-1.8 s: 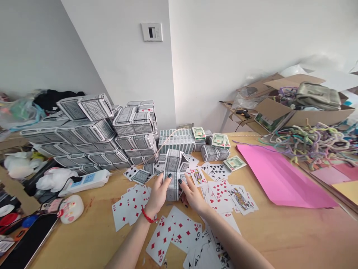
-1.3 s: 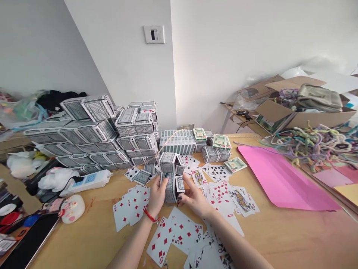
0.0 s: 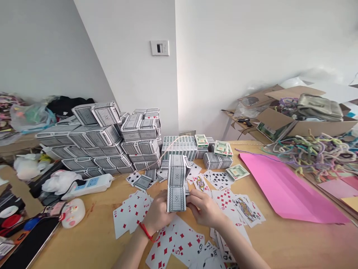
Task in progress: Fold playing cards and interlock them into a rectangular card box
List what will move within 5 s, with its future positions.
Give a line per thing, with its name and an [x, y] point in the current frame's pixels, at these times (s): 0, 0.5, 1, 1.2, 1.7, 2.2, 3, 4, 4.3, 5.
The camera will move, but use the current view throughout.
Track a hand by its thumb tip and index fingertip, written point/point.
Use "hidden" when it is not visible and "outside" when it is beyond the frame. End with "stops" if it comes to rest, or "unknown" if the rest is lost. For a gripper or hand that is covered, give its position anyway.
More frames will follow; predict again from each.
partly built playing-card box: [177, 183] [184, 168] [181, 167] [181, 166] [181, 165] [181, 165] [181, 165] [180, 164] stops
left hand: [180, 206]/[186, 201] [185, 189]/[185, 182] [177, 187]/[177, 184] [176, 186]/[177, 182] [176, 185]/[177, 183] [176, 185]/[177, 183] [176, 184]/[178, 182] [177, 182]/[177, 182] [177, 181]/[172, 167] [177, 181]/[178, 167]
right hand: [191, 203]/[185, 209] [194, 186]/[190, 189] [193, 185]/[189, 188] [194, 185]/[189, 188] [196, 190]/[189, 189] [192, 189]/[187, 187] [190, 185]/[187, 186] [190, 179]/[186, 169] stops

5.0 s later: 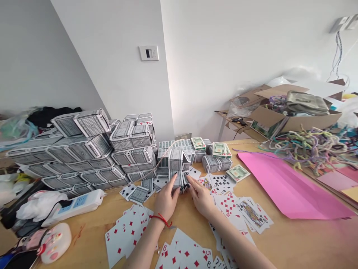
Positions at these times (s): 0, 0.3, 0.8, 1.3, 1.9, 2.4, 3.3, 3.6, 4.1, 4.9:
left hand: [177, 189]/[176, 175] [178, 191]/[176, 176] [177, 189]/[173, 174] [179, 191]/[180, 163] [182, 189]/[179, 161] [175, 154]/[179, 163] [178, 159]/[178, 164] [178, 169]/[174, 167] [174, 175]/[170, 172] [172, 176]/[171, 170]
right hand: [190, 186]/[186, 176] [191, 186]/[186, 175] [190, 187]/[185, 177] [190, 187]/[184, 177] [189, 187]/[184, 177] [189, 188]/[184, 177] [190, 187]/[184, 177] [189, 187]/[184, 176] [187, 189]/[182, 178] [187, 175]/[184, 170]

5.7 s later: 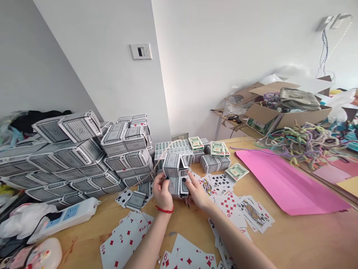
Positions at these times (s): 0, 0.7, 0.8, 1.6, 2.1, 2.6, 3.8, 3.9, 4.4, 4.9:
partly built playing-card box: [176, 175] [175, 176] [175, 176] [177, 176] [180, 175] [179, 175] [177, 173] [180, 175] [182, 177] [185, 186]
left hand: [167, 179]/[166, 174] [167, 181]/[166, 177] [167, 181]/[166, 176] [169, 180]/[168, 175] [174, 179]/[171, 170] [173, 178]/[169, 170] [173, 177]/[171, 168] [174, 178]/[173, 169] [175, 179]/[176, 172] [181, 183]/[184, 174]
right hand: [185, 179]/[185, 171] [185, 180]/[184, 172] [185, 180]/[183, 172] [183, 183]/[184, 175] [186, 181]/[185, 174] [185, 182]/[185, 175] [184, 182]/[183, 173] [184, 184]/[180, 177] [188, 182]/[191, 168] [192, 180]/[194, 161]

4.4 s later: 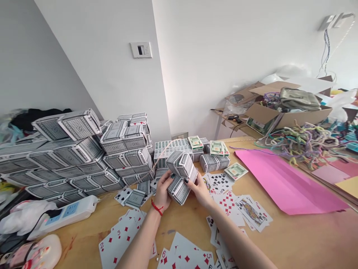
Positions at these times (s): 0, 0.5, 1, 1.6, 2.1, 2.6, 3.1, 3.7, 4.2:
partly built playing-card box: [181, 176] [184, 185] [181, 195] [181, 195] [181, 195] [182, 198] stops
left hand: [174, 178]/[175, 171] [179, 182]/[183, 173] [178, 172]/[182, 170] [178, 172]/[181, 170] [179, 173]/[182, 172] [179, 175]/[180, 176] [177, 176]/[175, 182] stops
right hand: [187, 181]/[190, 167] [191, 179]/[193, 160] [193, 176]/[188, 167] [194, 177]/[188, 166] [194, 177]/[189, 164] [195, 177]/[189, 165] [194, 179]/[189, 172] [192, 180]/[188, 172] [198, 191]/[191, 175]

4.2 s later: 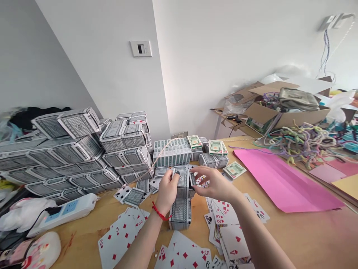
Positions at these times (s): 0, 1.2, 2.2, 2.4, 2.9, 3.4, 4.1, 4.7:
partly built playing-card box: [182, 197] [181, 197] [182, 198] [181, 198] [181, 198] [179, 198] [183, 206] [183, 202]
left hand: [178, 176]/[172, 182] [177, 175]/[171, 182] [178, 175]/[174, 182] [178, 175]/[175, 182] [177, 175]/[175, 182] [175, 173]/[175, 179] [173, 171]/[176, 176] [185, 183]/[183, 173]
right hand: [196, 189]/[189, 174] [193, 187]/[190, 175] [190, 185]/[187, 184] [192, 186]/[187, 184] [191, 184]/[188, 180] [184, 183]/[185, 174] [182, 184]/[178, 175] [187, 175]/[184, 165]

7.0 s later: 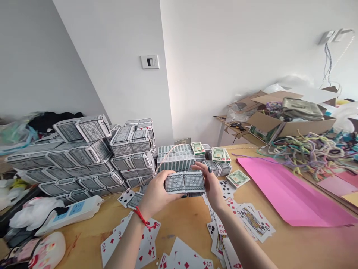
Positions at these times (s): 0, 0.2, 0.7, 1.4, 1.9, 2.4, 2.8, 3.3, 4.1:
partly built playing-card box: [185, 183] [186, 185] [188, 187] [191, 195] [189, 195] [193, 179] [192, 170] [192, 180] [185, 183]
left hand: [181, 193]/[178, 175] [184, 195]/[180, 176] [189, 197]/[183, 178] [172, 173]/[179, 174] [168, 173]/[177, 172] [182, 179]/[184, 176] [188, 188]/[184, 171] [172, 176]/[181, 173] [164, 171]/[173, 166]
right hand: [209, 172]/[196, 166] [205, 178]/[196, 172] [207, 172]/[198, 175] [200, 172]/[193, 174] [199, 172]/[193, 174] [213, 167]/[210, 169] [209, 169]/[209, 173] [207, 166]/[202, 160] [193, 189]/[196, 167]

